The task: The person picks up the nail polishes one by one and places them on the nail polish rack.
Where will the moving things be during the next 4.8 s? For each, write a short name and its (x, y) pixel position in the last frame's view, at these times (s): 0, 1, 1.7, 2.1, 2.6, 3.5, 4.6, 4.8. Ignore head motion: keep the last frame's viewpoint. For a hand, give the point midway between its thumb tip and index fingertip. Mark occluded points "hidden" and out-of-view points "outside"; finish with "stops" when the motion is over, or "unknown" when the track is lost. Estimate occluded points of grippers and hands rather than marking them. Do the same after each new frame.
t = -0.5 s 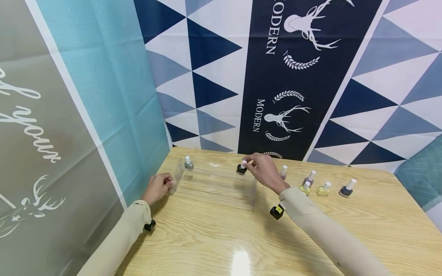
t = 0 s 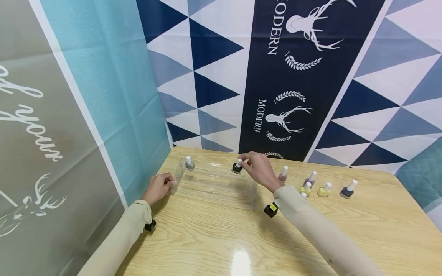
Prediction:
black nail polish bottle: (238, 166) (225, 166) (219, 166) stops
right hand: (246, 161) (233, 160) (226, 161) (224, 162) (224, 162) (259, 161) (314, 167) (324, 168)

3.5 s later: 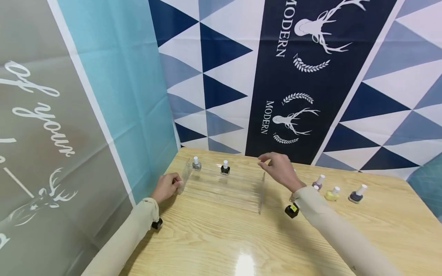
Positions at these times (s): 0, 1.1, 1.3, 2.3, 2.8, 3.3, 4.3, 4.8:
right hand: (266, 162) (321, 169) (332, 170) (372, 184) (371, 184) (371, 187) (375, 187) (374, 182)

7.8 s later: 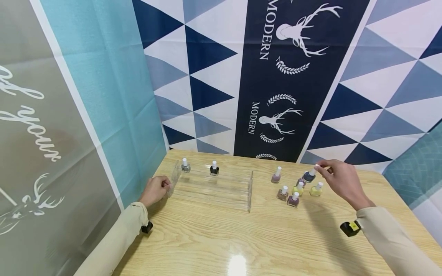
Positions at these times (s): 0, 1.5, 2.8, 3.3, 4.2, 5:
dark blue nail polish bottle: (310, 175) (291, 171) (275, 171) (268, 169) (259, 169) (249, 170)
right hand: (323, 167) (303, 163) (287, 163) (279, 160) (269, 160) (258, 162)

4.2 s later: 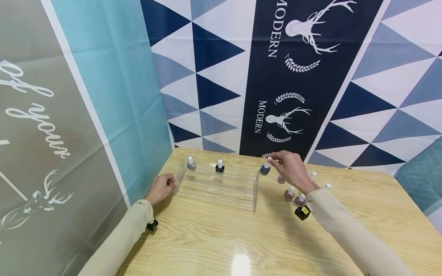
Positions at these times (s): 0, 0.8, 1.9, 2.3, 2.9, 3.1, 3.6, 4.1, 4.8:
dark blue nail polish bottle: (265, 169) (255, 170) (251, 173) stops
right hand: (276, 160) (265, 162) (259, 166) (259, 166) (279, 166) (291, 169) (318, 179) (334, 187) (337, 186)

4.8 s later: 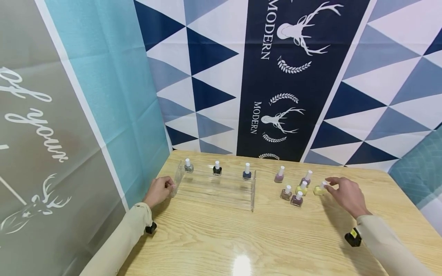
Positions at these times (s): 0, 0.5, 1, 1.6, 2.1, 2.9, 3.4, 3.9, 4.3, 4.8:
pale yellow nail polish bottle: (320, 189) (320, 190) (322, 190) (322, 190) (321, 188) (319, 184) (316, 183) (312, 182) (307, 183) (301, 183)
right hand: (332, 183) (330, 183) (332, 185) (334, 184) (333, 182) (331, 179) (328, 178) (324, 177) (320, 177) (313, 177)

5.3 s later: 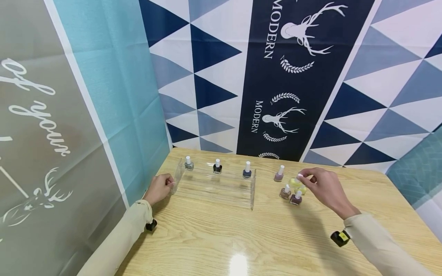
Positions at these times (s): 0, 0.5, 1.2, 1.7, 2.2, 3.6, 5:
pale yellow nail polish bottle: (295, 182) (289, 182) (280, 180) (274, 180) (268, 180) (250, 180) (232, 180)
right hand: (306, 177) (299, 177) (289, 176) (283, 176) (277, 176) (258, 176) (239, 177)

